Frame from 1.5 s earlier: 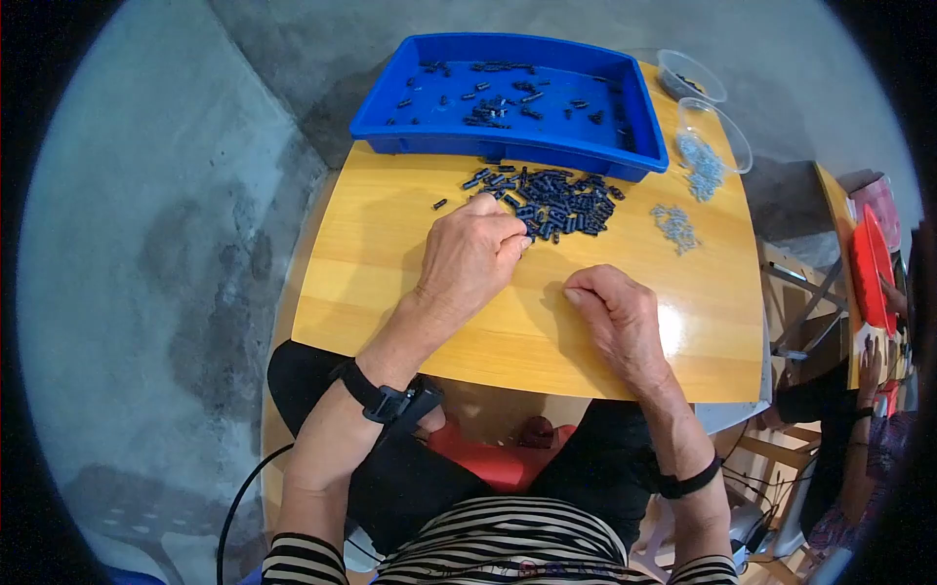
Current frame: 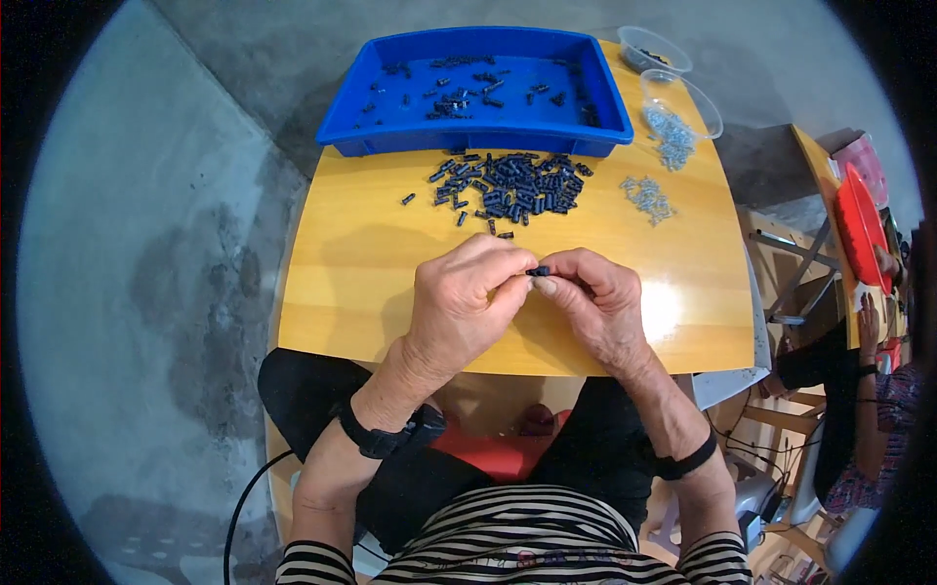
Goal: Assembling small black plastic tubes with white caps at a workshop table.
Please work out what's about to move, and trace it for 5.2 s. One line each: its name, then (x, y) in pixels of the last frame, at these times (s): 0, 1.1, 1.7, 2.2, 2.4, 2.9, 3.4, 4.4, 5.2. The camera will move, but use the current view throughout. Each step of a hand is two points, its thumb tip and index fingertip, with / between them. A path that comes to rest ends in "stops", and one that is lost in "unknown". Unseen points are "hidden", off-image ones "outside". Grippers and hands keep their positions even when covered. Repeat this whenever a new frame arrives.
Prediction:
black plastic tube: (539, 271) (543, 282) (526, 272) (531, 274) (526, 274) (507, 267) (506, 278) (515, 289) (512, 273)
small metal spring: hidden hidden (567, 264) (556, 262) (546, 263) (544, 259) hidden hidden hidden
left hand: (520, 275)/(526, 261) (542, 295)/(539, 272) (524, 286)/(524, 270) (531, 287)/(527, 270) (525, 289)/(522, 272) (502, 280)/(505, 261) (504, 286)/(504, 270) (509, 298)/(507, 288) (505, 278)/(512, 272)
right hand: (541, 284)/(544, 271) (549, 285)/(537, 293) (575, 249)/(557, 256) (567, 246)/(552, 251) (560, 244)/(545, 250) (551, 245)/(535, 253) (531, 260)/(517, 238) (520, 278)/(509, 254) (509, 256)/(500, 250)

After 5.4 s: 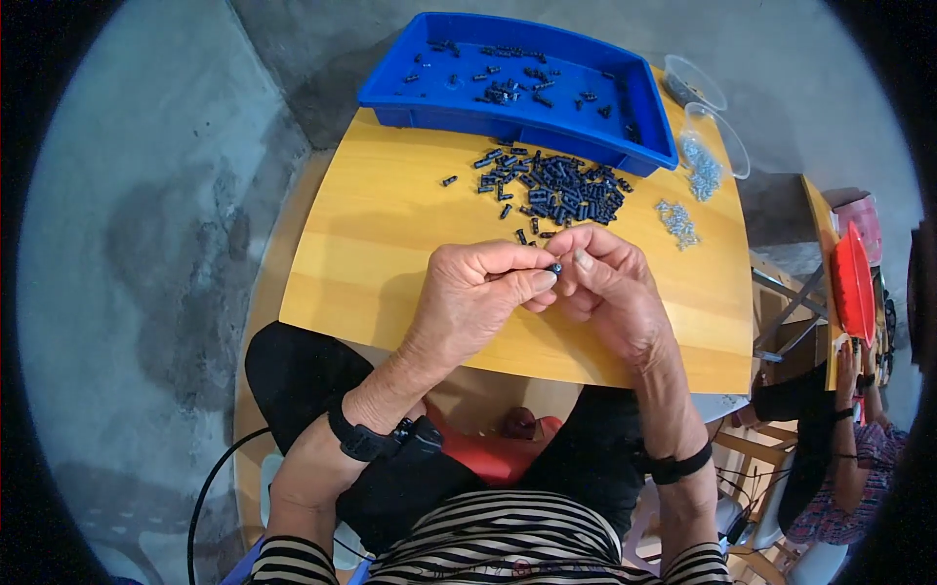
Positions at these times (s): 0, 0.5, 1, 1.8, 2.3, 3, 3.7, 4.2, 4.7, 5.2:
black plastic tube: (555, 271) (555, 273) (549, 270) (551, 272) (546, 277) (555, 276) (547, 281) (512, 249) (508, 249) (541, 271)
small metal spring: (556, 268) (558, 272) hidden hidden (546, 274) (548, 277) (549, 279) (512, 246) (510, 247) (543, 269)
black plastic plunger: (546, 234) (546, 234) (546, 234) (546, 234) (546, 234) (546, 234) (546, 234) (546, 234) (545, 235) (561, 261)
left hand: (545, 272)/(551, 264) (548, 277)/(553, 266) (542, 274)/(550, 264) (546, 262)/(553, 262) (544, 283)/(546, 274) (554, 283)/(555, 275) (544, 288)/(548, 279) (510, 258)/(514, 251) (507, 255)/(512, 247) (538, 278)/(540, 270)
right hand: (579, 250)/(557, 250) (563, 262)/(554, 253) (559, 263)/(547, 252) (565, 257)/(556, 255) (577, 266)/(568, 260) (717, 246)/(717, 238) (605, 251)/(603, 242) (610, 239)/(608, 227) (563, 237)/(563, 231) (573, 253)/(569, 247)

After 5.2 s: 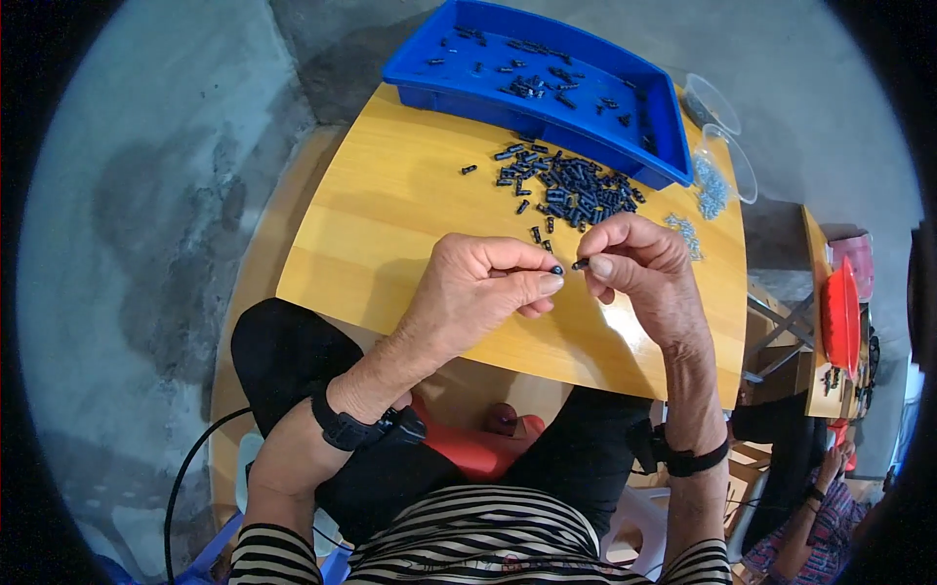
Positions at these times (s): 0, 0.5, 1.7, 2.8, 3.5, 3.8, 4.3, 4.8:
right hand: (590, 257)/(586, 250) (574, 260)/(567, 244) (582, 283)/(553, 262) (578, 256)/(568, 239) (587, 250)/(567, 252) (589, 249)/(568, 249) (586, 253)/(567, 250) (570, 263)/(562, 250)

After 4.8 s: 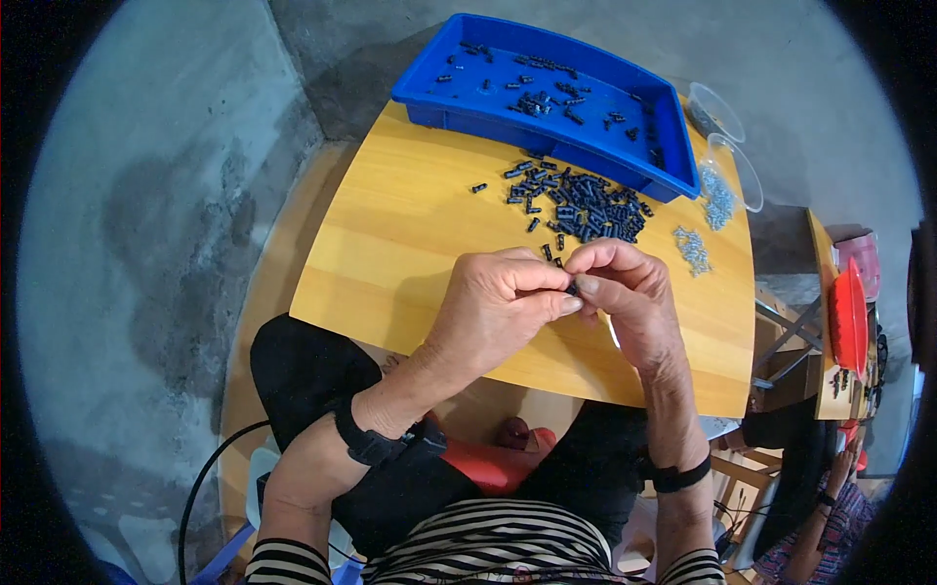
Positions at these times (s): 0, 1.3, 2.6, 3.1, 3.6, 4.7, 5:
black plastic tube: (572, 291) (563, 314) hidden (564, 315) (590, 315) hidden hidden
black plastic plunger: (575, 285) (567, 311) hidden hidden (594, 312) hidden hidden
left hand: (571, 304)/(571, 291) (558, 321)/(559, 308) (559, 317)/(551, 287) (560, 319)/(558, 310) (583, 319)/(581, 312) (571, 327)/(574, 318) (576, 322)/(574, 319)
right hand: (580, 281)/(571, 268) (597, 187)/(549, 195) (489, 242)/(473, 237) (583, 169)/(488, 216) (619, 191)/(552, 207) (580, 220)/(556, 236) (555, 233)/(547, 239)

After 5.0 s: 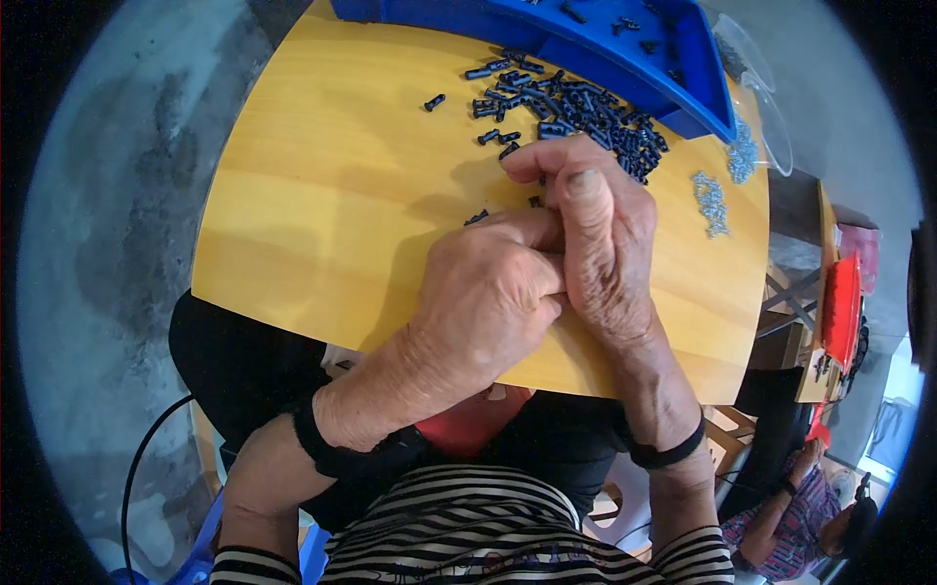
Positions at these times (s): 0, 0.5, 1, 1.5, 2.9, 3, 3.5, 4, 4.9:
black plastic tube: hidden hidden hidden (572, 273) (575, 272) (579, 283) (600, 334) (593, 323) (598, 349)
black plastic plunger: hidden hidden hidden (576, 270) (576, 266) (580, 277) (606, 319) (597, 313) (602, 337)
left hand: (561, 288)/(558, 285) (556, 294)/(554, 287) (552, 287)/(552, 282) (567, 287)/(546, 280) (570, 291)/(556, 287) (572, 302)/(558, 300) (601, 312)/(575, 341) (590, 340)/(577, 338) (594, 348)/(587, 351)
right hand: (542, 168)/(527, 171) (513, 173)/(518, 172) (516, 167)/(530, 174) (600, 128)/(563, 165) (576, 313)/(587, 258) (555, 331)/(578, 272) (576, 356)/(597, 306) (564, 351)/(593, 297) (569, 367)/(599, 318)

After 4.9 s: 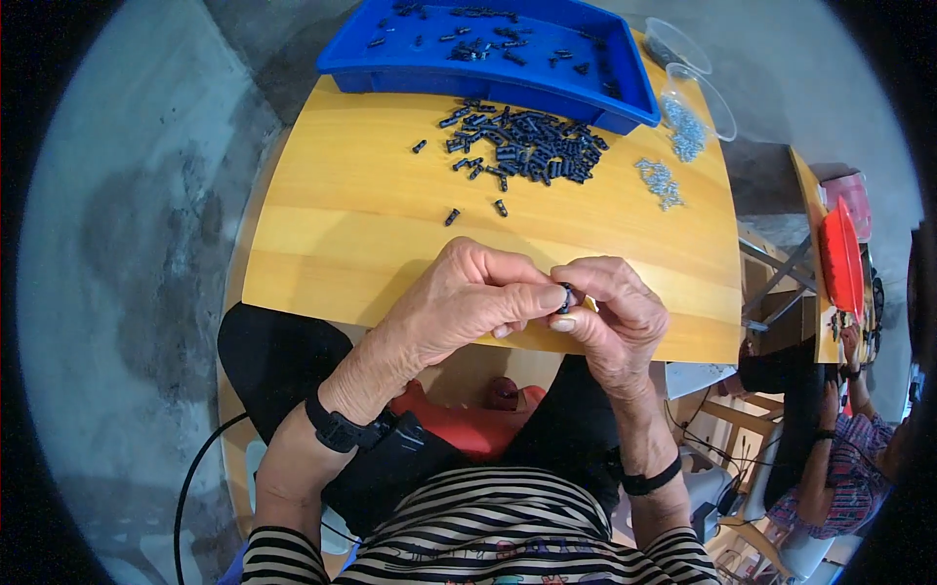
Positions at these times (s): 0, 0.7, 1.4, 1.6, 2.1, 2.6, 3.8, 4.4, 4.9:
black plastic tube: (565, 300) (755, 315) hidden hidden hidden hidden hidden hidden hidden
black plastic tube: hidden hidden hidden hidden hidden hidden (508, 164) (522, 163) (503, 201)
left hand: (558, 294)/(559, 306) (505, 265)/(512, 266) (476, 208)/(480, 195) (446, 185)/(447, 173) (452, 213)/(448, 203) (465, 217)/(462, 209) (480, 206)/(481, 197) (480, 198)/(479, 179) (498, 216)/(499, 186)
right hand: (546, 321)/(560, 275) (770, 314)/(774, 300) (769, 287)/(770, 270) (667, 259)/(662, 241) (515, 217)/(516, 199) (510, 218)/(509, 209) (527, 174)/(515, 158) (529, 170)/(526, 163) (512, 211)/(507, 200)

